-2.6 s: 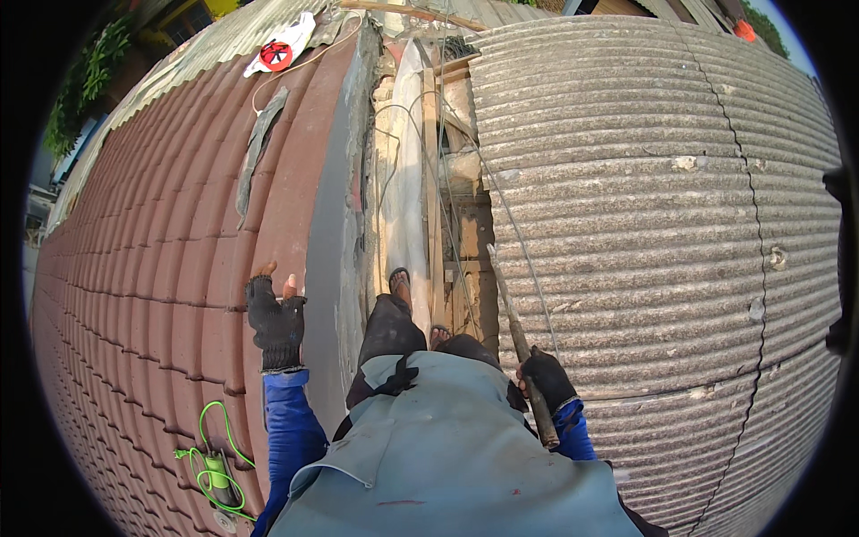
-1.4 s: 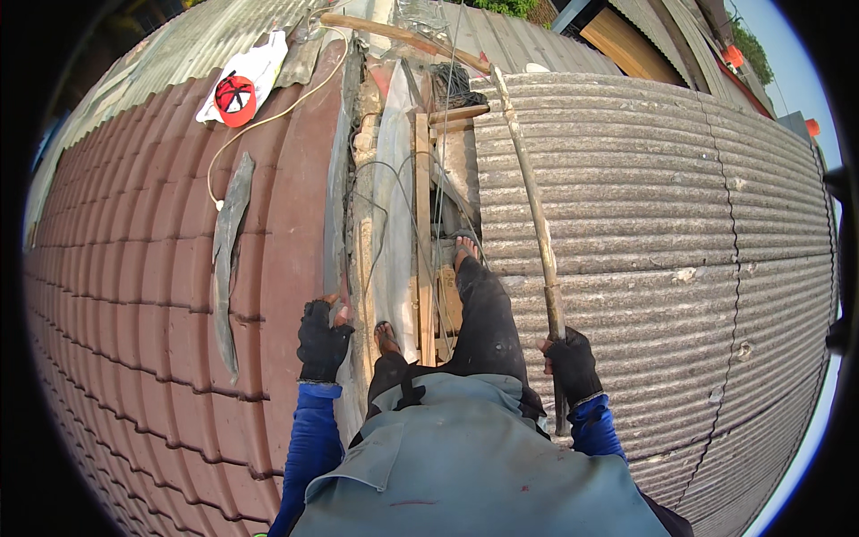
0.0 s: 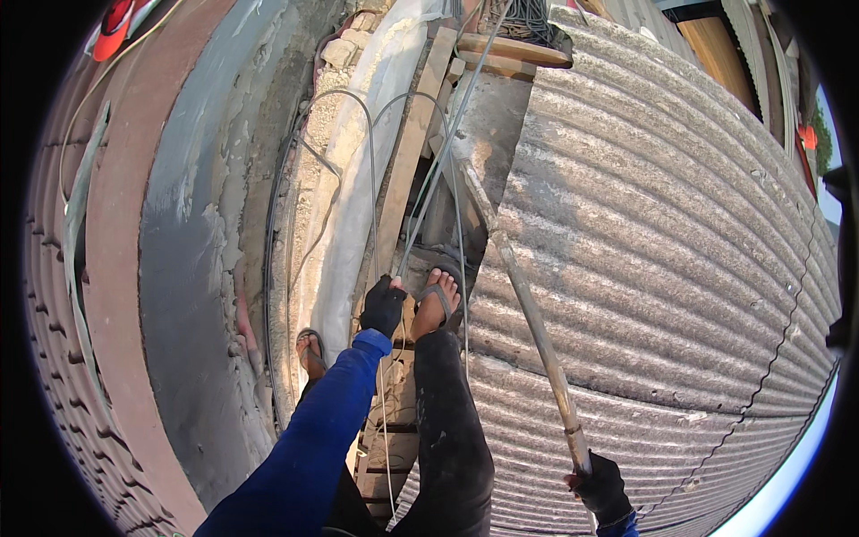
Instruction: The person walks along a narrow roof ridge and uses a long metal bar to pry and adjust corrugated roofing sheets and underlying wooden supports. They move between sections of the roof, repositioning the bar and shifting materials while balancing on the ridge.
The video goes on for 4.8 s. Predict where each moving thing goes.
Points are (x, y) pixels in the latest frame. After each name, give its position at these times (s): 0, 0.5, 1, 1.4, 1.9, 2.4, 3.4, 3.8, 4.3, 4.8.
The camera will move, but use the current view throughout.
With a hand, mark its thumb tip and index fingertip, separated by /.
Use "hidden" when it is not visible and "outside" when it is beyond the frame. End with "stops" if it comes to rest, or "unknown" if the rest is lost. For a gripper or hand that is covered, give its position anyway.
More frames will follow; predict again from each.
long weathered metal pipe: (542, 338) (546, 290) (552, 283) (546, 310) (513, 325) (509, 330) (563, 365) (548, 390) (515, 412) (511, 418)
long thin steel rods: (411, 242) (400, 251) (400, 243) (390, 242) (374, 235) (374, 232) (382, 237) (360, 210) (344, 207) (328, 207)
left hand: (401, 284)/(396, 293) (395, 279)/(392, 287) (393, 273)/(388, 281) (383, 265)/(382, 273) (371, 260)/(371, 271) (371, 260)/(371, 268) (373, 297)/(367, 302) (351, 281)/(347, 288) (342, 268)/(338, 272) (336, 263)/(331, 260)
right hand: (563, 480)/(575, 476) (619, 421)/(631, 406) (631, 414)/(649, 396) (626, 433)/(622, 431) (573, 456)/(574, 449) (558, 460)/(565, 460) (555, 526)/(560, 506) outside/(539, 526) outside outside

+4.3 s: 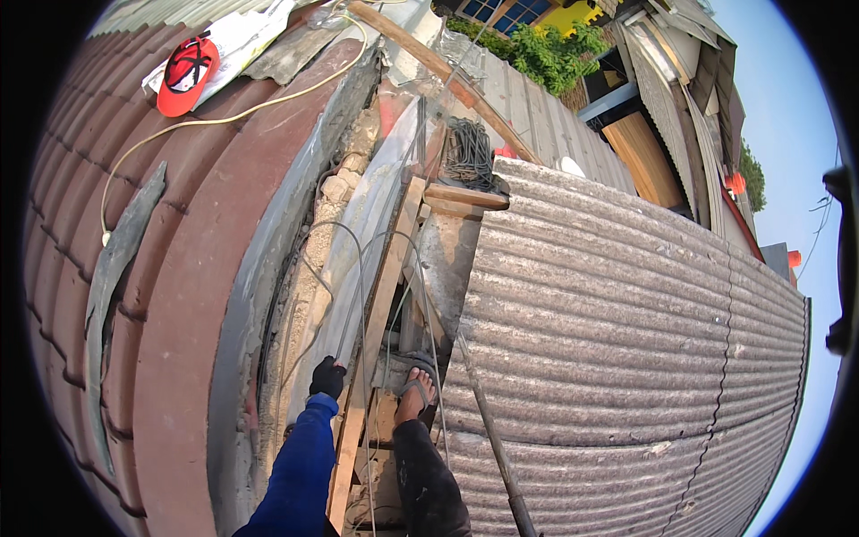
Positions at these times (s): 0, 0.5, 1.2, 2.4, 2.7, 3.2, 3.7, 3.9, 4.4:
long weathered metal pipe: (497, 446) (495, 451) (494, 499) outside hidden outside outside outside (306, 533)
left hand: (342, 364)/(338, 368) (337, 360)/(330, 359) (303, 446)/(292, 425) unknown

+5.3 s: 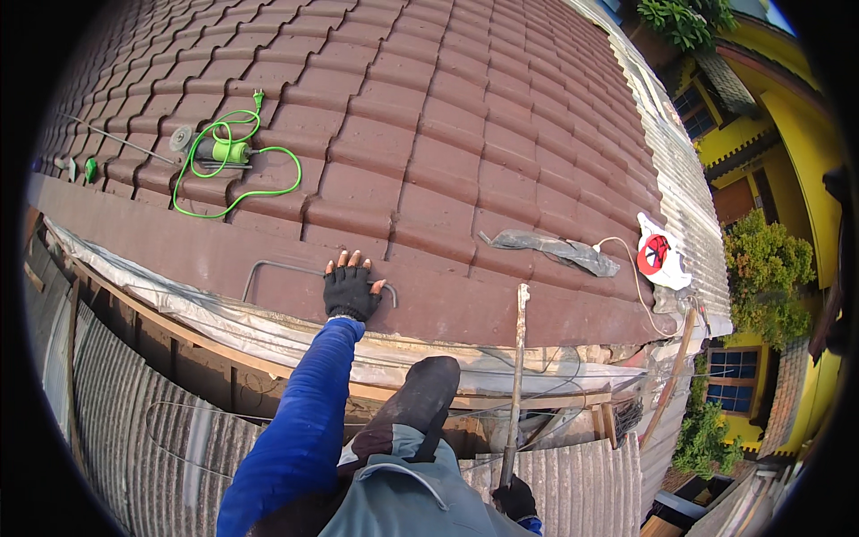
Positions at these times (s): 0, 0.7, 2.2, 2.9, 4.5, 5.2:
long weathered metal pipe: (517, 387) (511, 385) (216, 186) (123, 204) stops
right hand: (492, 492)/(502, 487) (500, 444)/(504, 440) (281, 267)/(286, 256) (163, 218)/(172, 208) (145, 210)/(151, 194) (149, 210)/(153, 196)

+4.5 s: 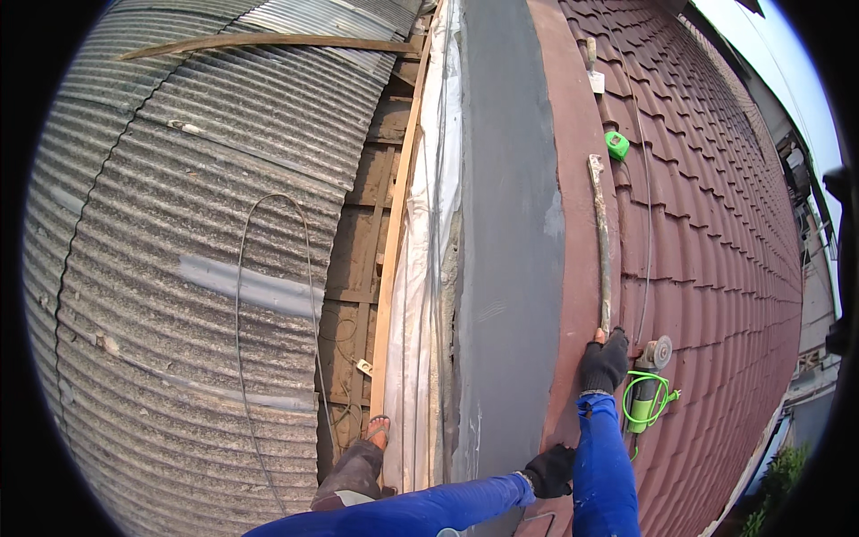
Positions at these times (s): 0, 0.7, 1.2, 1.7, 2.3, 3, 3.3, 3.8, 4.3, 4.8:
long weathered metal pipe: (604, 255) (603, 254) (603, 260) (604, 277) (473, 115) (295, 66) (303, 69) (372, 84) (356, 95) (361, 70)
left hand: (565, 488)/(576, 463) (289, 434)/(279, 425) (302, 403)/(297, 398) (377, 230)/(375, 227) (494, 191)/(497, 205) (315, 69)/(315, 82) (322, 86)/(317, 97) (357, 111)/(347, 121) (350, 116)/(342, 124) (355, 85)/(345, 92)
right hand: (604, 331)/(617, 333) (601, 332)/(614, 332) (602, 340)/(618, 344) (599, 357)/(613, 362) (503, 201)/(516, 203) (583, 156)/(601, 163) (589, 162)/(606, 172) (552, 58)/(568, 59) (560, 43)/(576, 55) outside/(536, 1)

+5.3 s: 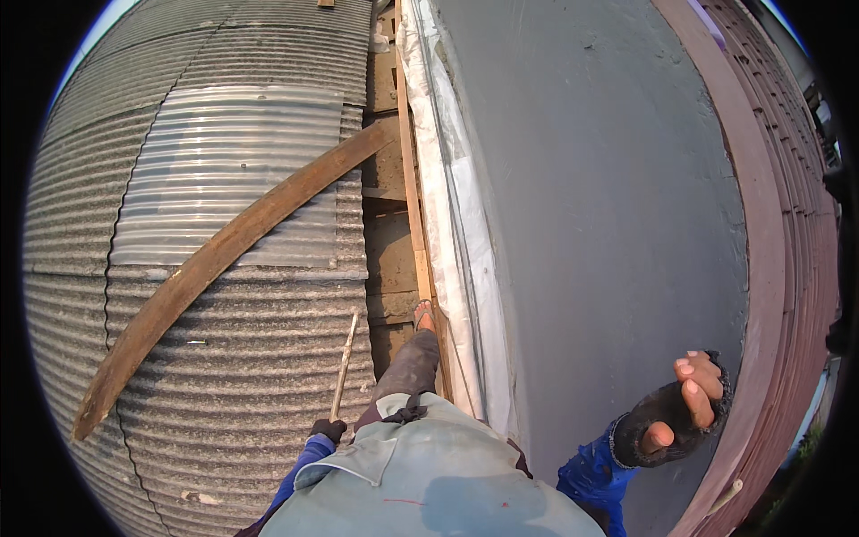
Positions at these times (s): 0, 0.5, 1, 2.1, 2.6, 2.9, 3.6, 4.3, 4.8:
long weathered metal pipe: (344, 369) (320, 265) (328, 224) (321, 202) (325, 200) (323, 210) (318, 202) hidden hidden
left hand: (342, 423)/(335, 433) (317, 325)/(310, 336) (326, 273)/(319, 287) (321, 244)/(313, 257) (323, 243)/(313, 255) (322, 256)/(314, 268) (322, 244)/(313, 257) unknown
right hand: (659, 446)/(696, 381) (629, 159)/(640, 164) (538, 6)/(552, 19) (545, 12)/(548, 9) (540, 11)/(543, 7) (540, 10)/(541, 6) (539, 10)/(541, 7) (531, 4)/(534, 3) (532, 6)/(534, 5)

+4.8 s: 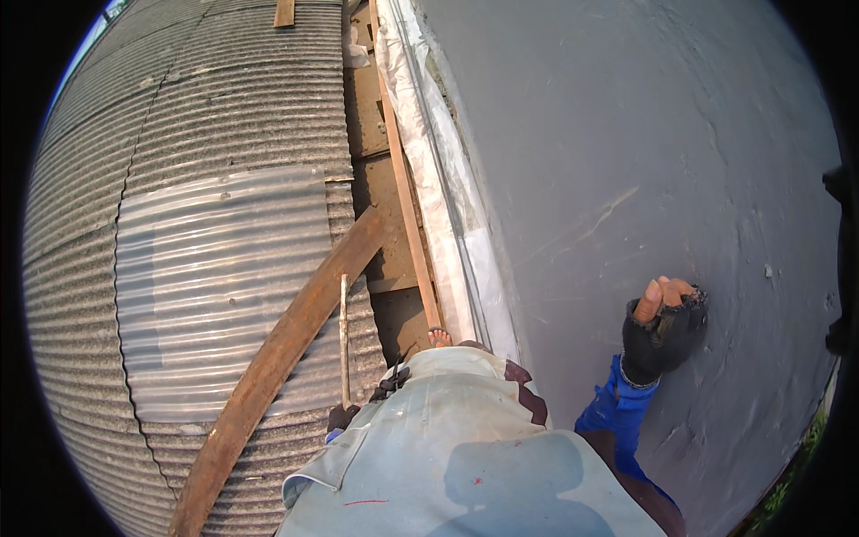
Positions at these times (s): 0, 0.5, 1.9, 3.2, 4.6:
long weathered metal pipe: hidden hidden (305, 174) (314, 80) (316, 15)
right hand: (659, 281)/(663, 281) (666, 286)/(671, 281) outside outside outside

